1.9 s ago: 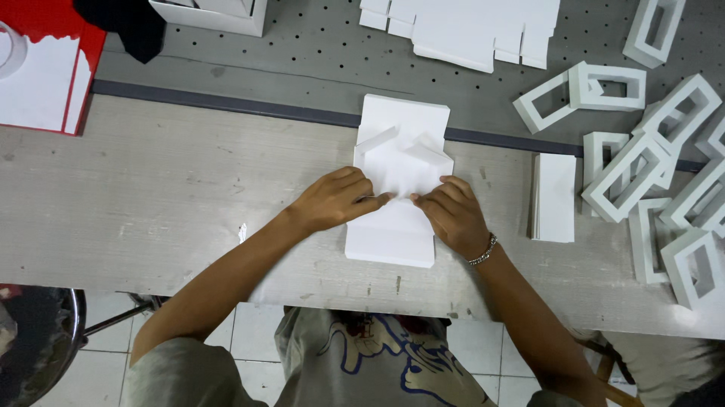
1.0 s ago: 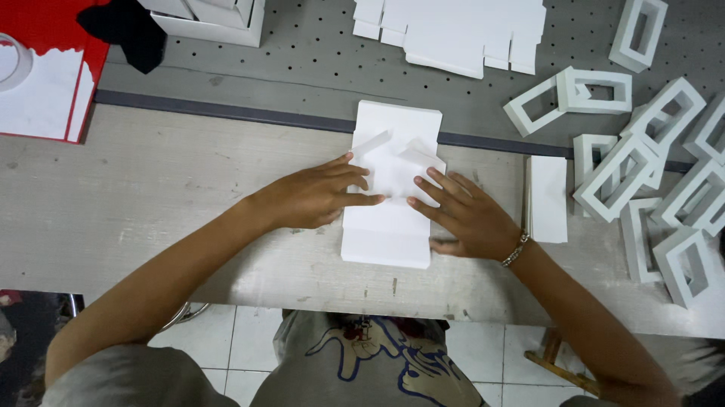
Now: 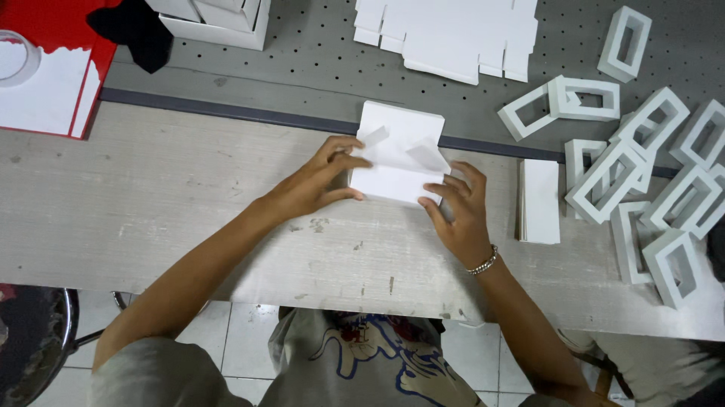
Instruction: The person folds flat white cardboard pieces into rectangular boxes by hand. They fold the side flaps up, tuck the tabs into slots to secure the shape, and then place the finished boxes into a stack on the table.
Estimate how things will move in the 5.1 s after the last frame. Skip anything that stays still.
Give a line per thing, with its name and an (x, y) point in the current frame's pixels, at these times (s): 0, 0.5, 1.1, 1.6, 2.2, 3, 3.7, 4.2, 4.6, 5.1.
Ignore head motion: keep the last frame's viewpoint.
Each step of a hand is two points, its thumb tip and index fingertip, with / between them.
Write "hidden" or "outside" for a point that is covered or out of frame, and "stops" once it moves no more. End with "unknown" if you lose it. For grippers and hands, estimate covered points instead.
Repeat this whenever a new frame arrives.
left hand: (360, 199)/(369, 166) (367, 193)/(361, 184) (365, 193)/(378, 190) (404, 224)/(406, 209) (398, 221)/(396, 220) (400, 226)/(397, 215) (361, 219)/(364, 209) (373, 210)/(370, 208) (372, 223)/(378, 222) (380, 258)/(384, 235)
right hand: (422, 196)/(428, 183) (409, 205)/(415, 197) (405, 211)/(416, 202) (411, 235)/(411, 212) (428, 213)/(419, 208) (429, 234)/(418, 230) (433, 206)/(432, 201) (391, 231)/(393, 228) (402, 234)/(400, 227) (399, 235)/(398, 228)

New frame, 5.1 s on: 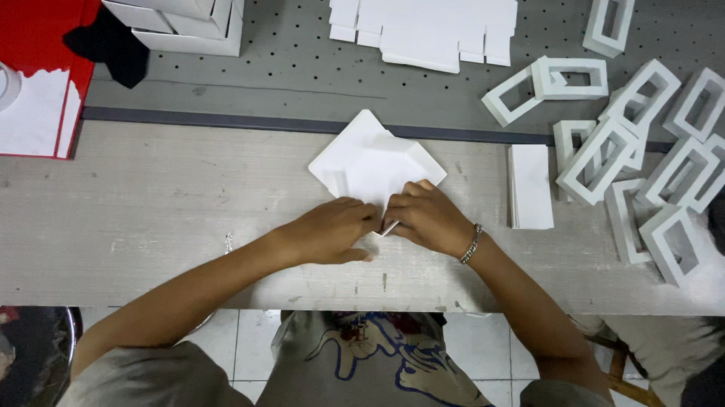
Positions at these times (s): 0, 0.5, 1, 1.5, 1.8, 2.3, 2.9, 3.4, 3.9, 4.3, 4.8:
white folding cardboard box: (378, 173) (384, 173) (395, 196) (386, 193) (389, 205) (389, 208) (387, 206) (385, 203) (385, 202) (385, 201) (388, 196)
left hand: (370, 255)/(375, 232) (382, 264)/(383, 228) (379, 259)/(391, 207) (343, 218)/(361, 211) (341, 209)/(347, 206) (353, 238)/(344, 219) (362, 206)/(373, 206) (361, 200)/(371, 202) (364, 210)/(372, 205) (346, 208)/(373, 202) (340, 213)/(372, 207)
right hand: (390, 231)/(389, 224) (390, 236)/(391, 223) (422, 236)/(416, 234) (440, 204)/(422, 185) (419, 214)/(425, 213) (407, 216)/(410, 210) (410, 215)/(408, 212) (399, 208)/(398, 205) (406, 210)/(399, 205) (433, 239)/(397, 204) (415, 226)/(400, 206)

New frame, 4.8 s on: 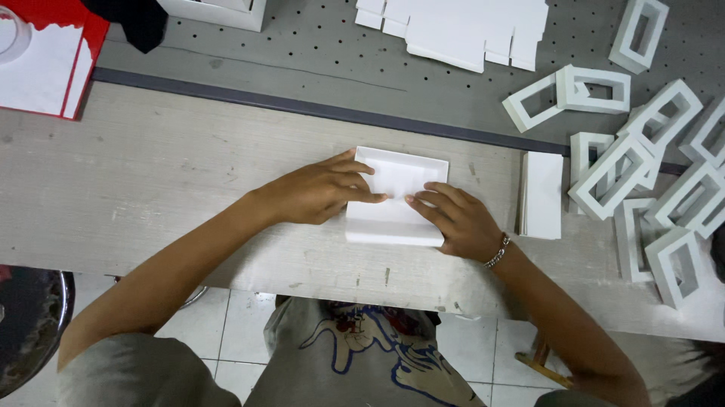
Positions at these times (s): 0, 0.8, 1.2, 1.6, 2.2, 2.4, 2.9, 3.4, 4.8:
white folding cardboard box: (398, 192) (400, 178) (403, 177) (402, 175) (399, 181) (391, 179) (393, 180) (386, 173) (406, 188)
left hand: (347, 205)/(381, 202) (362, 203)/(375, 170) (366, 203)/(372, 194) (365, 193)/(364, 189) (381, 205)/(394, 205) (394, 219)/(400, 209) (393, 216)/(392, 215) (391, 219)/(387, 204) (378, 217)/(380, 216)
right hand: (421, 225)/(408, 203) (424, 197)/(432, 187) (417, 205)/(423, 190) (413, 201)/(425, 196) (404, 214)/(412, 207) (400, 217)/(411, 216) (415, 222)/(412, 210) (417, 226)/(406, 218) (380, 228)/(391, 227)

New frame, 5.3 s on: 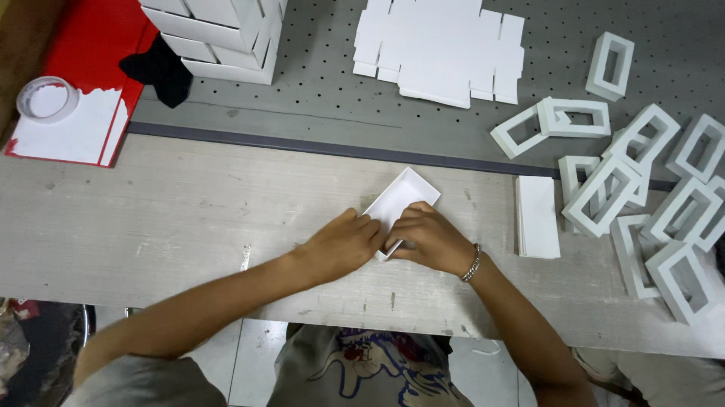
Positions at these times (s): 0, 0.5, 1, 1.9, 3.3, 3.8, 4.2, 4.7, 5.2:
white folding cardboard box: (399, 214) (397, 219) (395, 224) (381, 226) (388, 229) (414, 249) (413, 250) (409, 245) (409, 245)
white rectangular insert card: (539, 216) (539, 216) (539, 216) (539, 216) (553, 219) (507, 220) (426, 248) (413, 247) (410, 245)
left hand: (369, 248)/(376, 240) (390, 284)/(381, 258) (393, 291)/(385, 266) (372, 250)/(345, 177) (367, 257)/(370, 195) (379, 283)/(387, 212) (370, 276)/(380, 220) (370, 276)/(379, 219) (376, 269)/(387, 255)
right hand: (389, 259)/(390, 250) (395, 263)/(394, 252) (395, 271)/(393, 259) (406, 265)/(441, 190) (562, 249)/(576, 244) (543, 247)/(531, 248) (457, 238)/(470, 265) (439, 235)/(454, 257) (434, 237)/(446, 253)

